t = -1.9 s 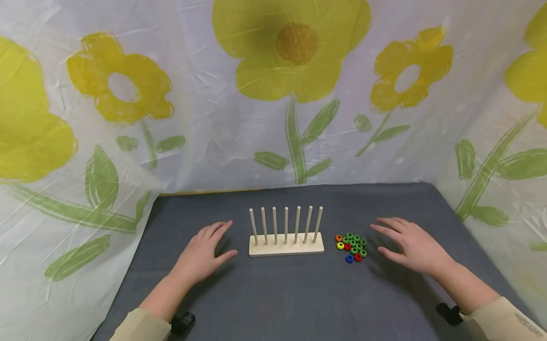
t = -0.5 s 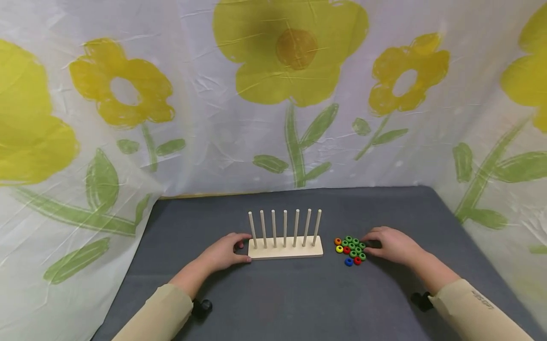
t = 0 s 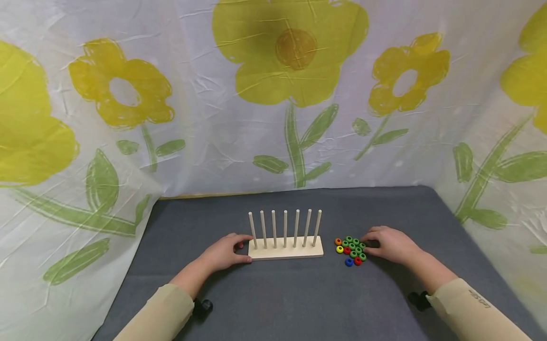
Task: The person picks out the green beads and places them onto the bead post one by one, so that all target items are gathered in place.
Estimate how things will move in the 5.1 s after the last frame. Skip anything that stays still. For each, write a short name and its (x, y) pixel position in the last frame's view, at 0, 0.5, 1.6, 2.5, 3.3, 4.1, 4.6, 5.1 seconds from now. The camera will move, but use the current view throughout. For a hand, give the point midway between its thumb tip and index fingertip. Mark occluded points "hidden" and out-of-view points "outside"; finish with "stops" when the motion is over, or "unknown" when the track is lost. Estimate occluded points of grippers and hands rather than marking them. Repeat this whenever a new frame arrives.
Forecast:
green ring bead: (362, 245) (363, 245) (361, 229) (345, 217) (325, 208) (320, 209) stops
right hand: (354, 246) (354, 246) (352, 231) (336, 219) (318, 211) (312, 213) (312, 214) (312, 217)

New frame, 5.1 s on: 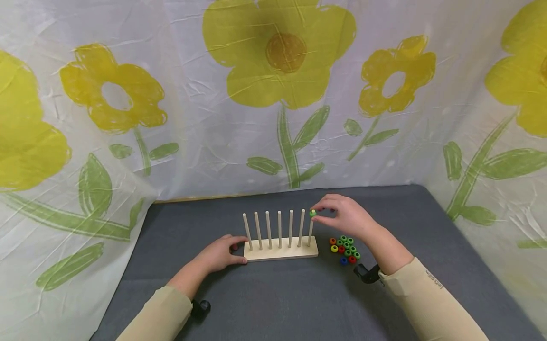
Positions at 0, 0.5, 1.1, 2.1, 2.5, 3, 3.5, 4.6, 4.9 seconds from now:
green ring bead: (313, 213) (312, 217) (311, 230) (308, 245) stops
right hand: (305, 217) (305, 221) (304, 231) (302, 245) (303, 243) (319, 237) (346, 237) (341, 240) (341, 240)

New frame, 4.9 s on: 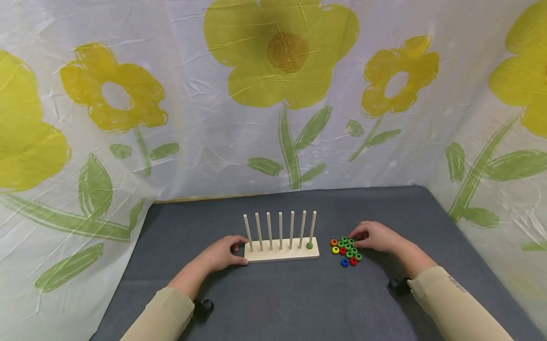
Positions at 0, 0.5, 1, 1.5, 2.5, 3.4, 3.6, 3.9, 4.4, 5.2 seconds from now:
green ring bead: (351, 241) (353, 234) (353, 228) (346, 219) (322, 206) (314, 212) (314, 214) (313, 217) (312, 226) (310, 240)
right hand: (343, 241) (345, 236) (344, 229) (337, 221) (316, 209) (308, 214) (308, 216) (307, 219) (307, 228) (305, 241)

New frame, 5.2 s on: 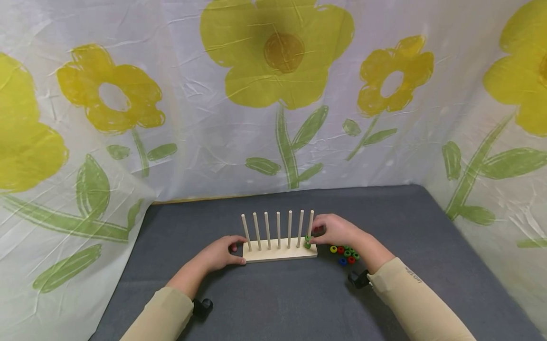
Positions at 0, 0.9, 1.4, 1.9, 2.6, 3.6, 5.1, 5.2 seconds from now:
green ring bead: (342, 239) (342, 239) (342, 239) (342, 239) (342, 238) (342, 237) (330, 211) (328, 210)
right hand: (302, 240) (303, 239) (315, 236) (333, 234) (335, 234) (334, 236) (322, 215) (321, 214)

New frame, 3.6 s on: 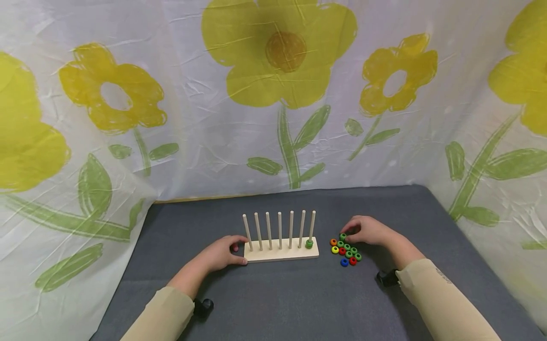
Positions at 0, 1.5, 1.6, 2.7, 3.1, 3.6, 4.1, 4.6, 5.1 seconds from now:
green ring bead: (344, 237) (331, 211) (330, 211) (314, 208) (314, 209) (313, 212) (312, 217) (312, 224) (311, 233)
right hand: (335, 236) (324, 215) (323, 214) (308, 211) (308, 212) (308, 214) (306, 218) (306, 225) (305, 234)

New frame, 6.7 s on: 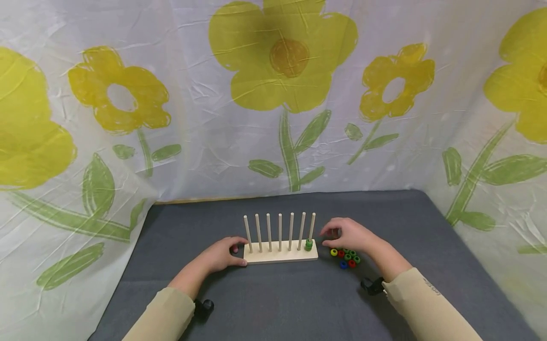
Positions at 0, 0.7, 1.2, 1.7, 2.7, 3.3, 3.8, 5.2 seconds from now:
green ring bead: (356, 260) (356, 260) (357, 259) (357, 258) (356, 252) (352, 242) (342, 230) (317, 211)
right hand: (315, 240) (348, 254) (350, 257) (348, 258) (347, 252) (343, 243) (334, 232) (310, 213)

